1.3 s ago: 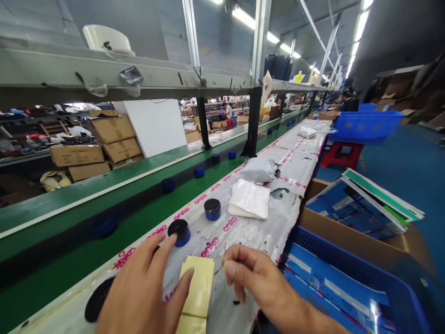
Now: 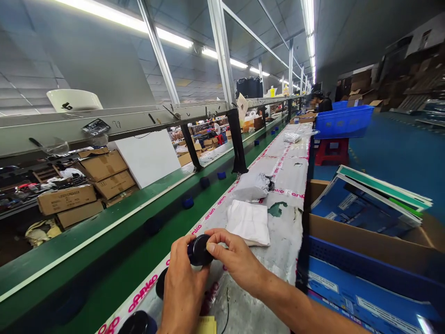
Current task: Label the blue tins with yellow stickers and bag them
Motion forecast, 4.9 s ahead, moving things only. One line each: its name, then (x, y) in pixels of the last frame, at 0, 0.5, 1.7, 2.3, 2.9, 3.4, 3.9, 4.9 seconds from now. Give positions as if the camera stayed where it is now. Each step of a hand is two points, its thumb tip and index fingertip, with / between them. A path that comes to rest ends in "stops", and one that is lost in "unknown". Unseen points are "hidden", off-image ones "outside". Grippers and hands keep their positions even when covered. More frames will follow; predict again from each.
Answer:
left hand: (204, 254)/(196, 238) (204, 255)/(196, 239) (206, 256)/(199, 241) (207, 260)/(198, 244) (208, 249)/(203, 241) (206, 254)/(196, 236) (191, 296)/(187, 274) (236, 219)/(228, 218)
right hand: (208, 244)/(210, 252) (208, 246)/(208, 252) (210, 248)/(208, 255) (212, 247)/(211, 239) unknown

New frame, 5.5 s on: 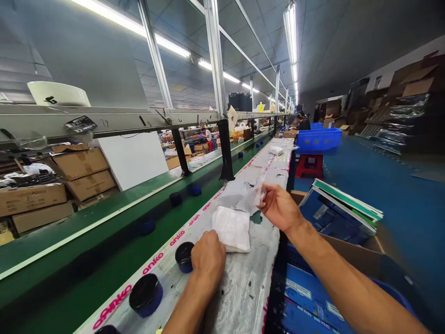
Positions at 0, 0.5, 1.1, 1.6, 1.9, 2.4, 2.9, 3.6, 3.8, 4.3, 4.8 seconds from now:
blue tin with black lid: (185, 257) (185, 257) (185, 257) (185, 257) (187, 258) (179, 237) (189, 237) stops
small clear plastic bag: (245, 193) (199, 228) (184, 242) (189, 242) (189, 245) (178, 233) (188, 230) (188, 235) stops
small clear plastic bag: hidden hidden hidden hidden hidden hidden hidden (202, 255) (188, 272) (137, 303) (121, 280)
left hand: (217, 246)/(217, 244) (195, 222)/(192, 235) (166, 259)/(166, 262) (165, 274)/(171, 278) (166, 272)/(172, 277) (173, 248)/(167, 257) (174, 231)/(171, 245) (196, 242)/(192, 265) (194, 252)/(193, 250) (132, 277)/(130, 295) (99, 298)/(104, 281)
right hand: (257, 186)/(258, 190) (196, 227)/(202, 228) (195, 243)/(194, 244) (200, 257)/(203, 259) (200, 261)/(202, 261) (192, 233)/(191, 235) (200, 208)/(197, 206) (202, 233)/(207, 233) (183, 261)/(195, 254) (130, 284)/(147, 282) (141, 252)/(148, 248)

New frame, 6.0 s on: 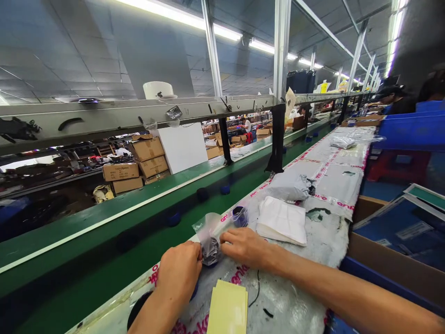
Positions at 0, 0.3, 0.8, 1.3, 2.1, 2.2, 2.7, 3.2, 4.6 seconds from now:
blue tin with black lid: (210, 251) (210, 250) (208, 248) (204, 229) (220, 230) stops
small clear plastic bag: (209, 237) (208, 238) (207, 243) (204, 227) (218, 227) stops
small clear plastic bag: hidden hidden hidden hidden hidden hidden (273, 211) (261, 238) (187, 274)
left hand: (193, 261)/(198, 265) (192, 259)/(196, 267) (196, 261)/(199, 265) (192, 229)/(192, 236) (210, 211)/(205, 225) (213, 215)/(206, 231) (219, 225)/(210, 246) (259, 226)/(252, 234) (167, 306)/(175, 310)
right hand: (225, 249)/(225, 251) (227, 251)/(224, 252) (222, 253)/(222, 255) (214, 217)/(212, 219) (276, 231)/(275, 230) (279, 230)/(273, 230) (276, 216)/(280, 219) (260, 221)/(260, 221) (206, 281)/(205, 285)

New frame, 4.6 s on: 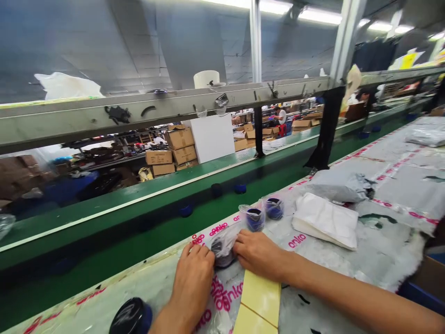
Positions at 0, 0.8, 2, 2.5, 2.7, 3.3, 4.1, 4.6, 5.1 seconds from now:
blue tin with black lid: (222, 252) (221, 253) (243, 233) stops
blue tin with black lid: (194, 263) (194, 263) (194, 263) (194, 263) (194, 263) (194, 263) (194, 263) (189, 269) (184, 255)
small clear plastic bag: (225, 243) (222, 244) (242, 230) stops
small clear plastic bag: hidden hidden hidden (312, 204) (321, 196) (213, 240) (187, 251) (192, 257) (185, 247)
left hand: (207, 263)/(213, 269) (206, 263)/(211, 266) (227, 211)/(221, 223) (234, 226)/(229, 237) (244, 226)/(237, 226) (218, 240)/(211, 243) (168, 277)/(172, 282) (169, 285)/(178, 290) (169, 272)/(175, 275)
right hand: (239, 254)/(237, 257) (238, 264)/(233, 259) (311, 220)/(314, 217) (313, 213)/(317, 216) (320, 196)/(319, 202) (208, 233)/(216, 234) (203, 254)/(202, 253) (209, 271)/(211, 270) (198, 265)/(197, 268)

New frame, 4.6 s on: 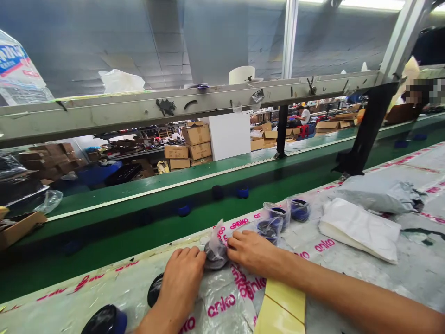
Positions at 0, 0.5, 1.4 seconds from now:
blue tin with black lid: (215, 254) (210, 240) (232, 241)
small clear plastic bag: (216, 244) (211, 234) (236, 237)
left hand: (197, 265)/(204, 271) (197, 254)/(201, 257) (233, 254)/(230, 230)
right hand: (232, 260)/(235, 259) (224, 251)/(223, 254) (258, 232)/(256, 227)

